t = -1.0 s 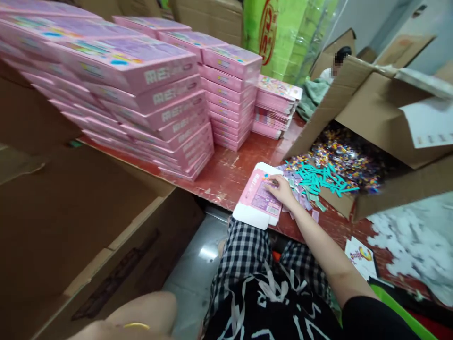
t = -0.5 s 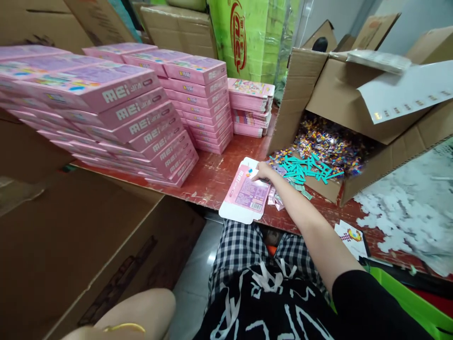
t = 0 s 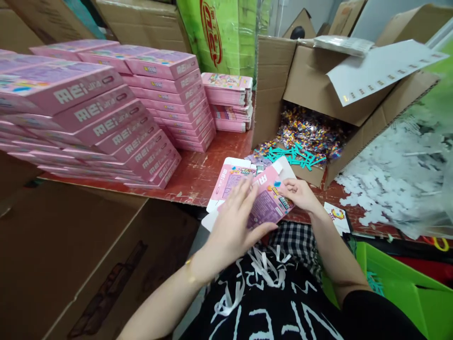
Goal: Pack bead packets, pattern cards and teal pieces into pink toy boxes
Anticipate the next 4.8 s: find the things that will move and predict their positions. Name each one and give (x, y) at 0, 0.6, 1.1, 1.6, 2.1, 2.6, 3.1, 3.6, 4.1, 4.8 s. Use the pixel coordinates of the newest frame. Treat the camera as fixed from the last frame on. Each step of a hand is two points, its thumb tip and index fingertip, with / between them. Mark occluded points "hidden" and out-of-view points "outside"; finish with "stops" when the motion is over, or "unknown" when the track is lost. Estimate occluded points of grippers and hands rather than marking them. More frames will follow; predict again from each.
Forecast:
pink toy box: (260, 200) (268, 233) (266, 237) (267, 239) (270, 213) (266, 225) (269, 217) (236, 187) stops
clear packet of colorful beads: hidden hidden hidden hidden hidden hidden hidden (327, 155) (289, 219) (275, 213)
left hand: (271, 219)/(261, 189) (264, 220)/(259, 206) (265, 207)/(256, 201) (269, 216)/(260, 208) (253, 204)/(236, 190) (267, 229)/(258, 210) (274, 218)/(263, 204) (236, 186)/(219, 170) (298, 226)/(295, 217) (281, 215)/(281, 211)
right hand: (278, 192)/(278, 190) (285, 208)/(285, 196) (276, 205)/(277, 205) (276, 208)/(277, 211) (302, 214)/(294, 209) (287, 193)/(285, 188) (300, 174)/(295, 172) (329, 147)/(336, 142) (317, 199)/(312, 196) (330, 218)/(332, 205)

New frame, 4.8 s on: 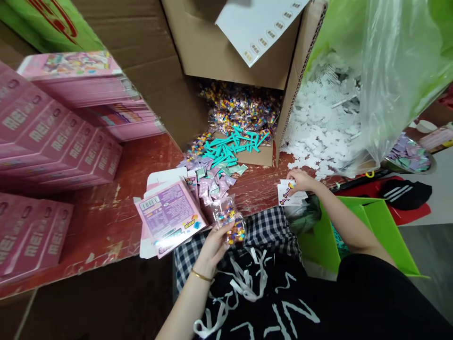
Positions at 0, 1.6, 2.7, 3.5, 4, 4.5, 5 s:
pink toy box: (171, 215) (171, 215) (171, 215) (171, 215) (171, 215) (171, 221) (206, 263)
clear packet of colorful beads: (229, 223) (233, 226) (240, 228) (241, 230) (238, 234) (197, 210) (195, 213)
white pattern card: (290, 191) (308, 151) (226, 216) (227, 215) (220, 219) (183, 201) (194, 232)
white plastic pegboard: hidden (308, 158) (236, 237) (235, 236) (233, 245) (189, 220) (196, 261)
teal T-shaped plastic piece: hidden hidden (259, 157) (259, 196) (229, 212) (199, 190) (227, 217)
left hand: (236, 223)/(236, 216) (229, 217)/(233, 215) (233, 223)/(231, 214) (234, 220)/(234, 212) (234, 225)/(226, 211) (158, 218)/(142, 218) (200, 292)/(176, 277)
right hand: (289, 194)/(288, 181) (303, 142)/(304, 149) (253, 168)/(252, 163) (250, 192)/(254, 189) (222, 209)/(228, 195) (186, 201)/(191, 187) (220, 228)/(221, 189)

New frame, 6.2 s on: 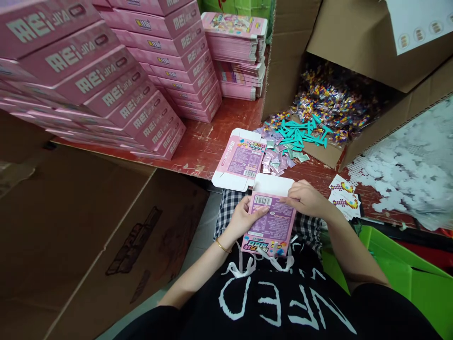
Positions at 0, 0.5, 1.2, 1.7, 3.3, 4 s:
pink toy box: (270, 223) (267, 220) (268, 225) (193, 148) (188, 141) (188, 141)
pink toy box: (241, 159) (241, 159) (241, 159) (237, 161) (268, 170) (276, 221)
left hand: (268, 209)/(260, 203) (262, 193)/(254, 188) (269, 199)/(257, 187) (177, 152)/(171, 151) (256, 193)/(253, 178) (275, 187)/(269, 186)
right hand: (282, 201)/(292, 207) (281, 195)/(283, 186) (283, 211)/(279, 199) (262, 178)/(260, 174) (251, 188)/(248, 184) (290, 188)/(290, 194)

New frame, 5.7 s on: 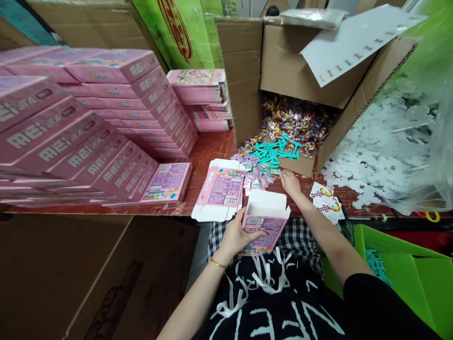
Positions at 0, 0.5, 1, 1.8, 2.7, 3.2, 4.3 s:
pink toy box: (262, 227) (236, 206) (220, 194) stops
clear packet of colorful beads: hidden hidden (251, 142) (274, 212) (272, 221) (270, 216) (264, 221)
white pattern card: hidden hidden hidden (325, 188) (323, 188) hidden (262, 199)
left hand: (262, 232)/(249, 206) (235, 194)/(224, 186) (222, 201)/(213, 184) (276, 232)/(277, 221) (276, 216)/(277, 214) (273, 211)/(272, 208) (266, 204)/(264, 200)
right hand: (280, 173)/(279, 173) (269, 166)/(267, 166) (255, 131)/(259, 127) (276, 195)/(280, 203) (316, 194)/(320, 184) unknown

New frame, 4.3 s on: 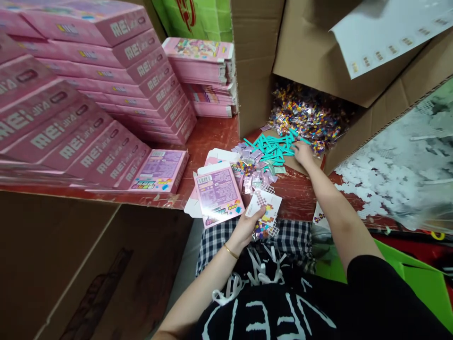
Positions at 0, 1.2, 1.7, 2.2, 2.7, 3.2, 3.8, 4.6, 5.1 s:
pink toy box: (219, 194) hidden (242, 237) (255, 253) (254, 262) (249, 260) (249, 267) (149, 169) (149, 169)
pink toy box: (216, 159) (216, 159) (216, 159) (216, 159) (216, 159) (216, 159) (216, 159) (216, 193) (225, 183)
clear packet of colorful beads: (263, 228) (233, 214) (251, 190) hidden hidden hidden hidden hidden hidden
white pattern card: (264, 207) (247, 212) (269, 196) (241, 226) hidden hidden hidden hidden hidden
white plastic pegboard: (273, 230) (243, 226) (255, 213) hidden hidden hidden hidden hidden hidden
teal T-shaped plastic piece: (297, 142) (248, 201) (274, 184) (252, 215) hidden hidden hidden hidden hidden
right hand: (296, 147)/(293, 145) (249, 200)/(250, 192) (274, 187)/(275, 176) (259, 221)/(252, 206) (253, 239)/(257, 236) (259, 229)/(258, 211) (260, 224)/(253, 222) (178, 146)/(186, 147) (211, 167)/(218, 162)

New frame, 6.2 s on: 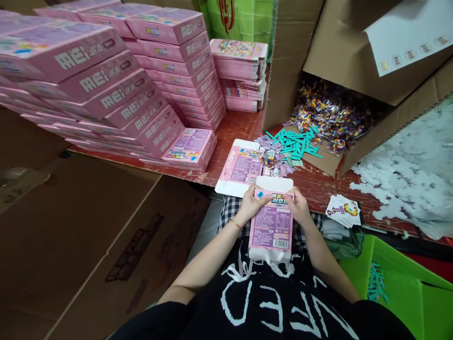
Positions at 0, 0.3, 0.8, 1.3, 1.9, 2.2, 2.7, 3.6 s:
pink toy box: (272, 221) (275, 226) (279, 229) (287, 230) (263, 206) (250, 185) (240, 172) (240, 172)
clear packet of colorful beads: (271, 160) (271, 160) (271, 160) (271, 160) (271, 160) (276, 156) (269, 180) (290, 209)
left hand: (272, 196)/(261, 192) (273, 190)/(269, 186) (284, 202)/(278, 196) (269, 223)/(263, 192) (267, 208)/(255, 187) (251, 179)/(240, 169) (268, 179)/(268, 171) (283, 213)/(285, 216)
right hand: (285, 195)/(286, 195) (288, 191)/(288, 193) (294, 202)/(292, 199) (309, 218)/(298, 221) (290, 161)/(289, 158) (273, 161)/(277, 156) (269, 192)/(266, 186) (299, 193)/(296, 195)

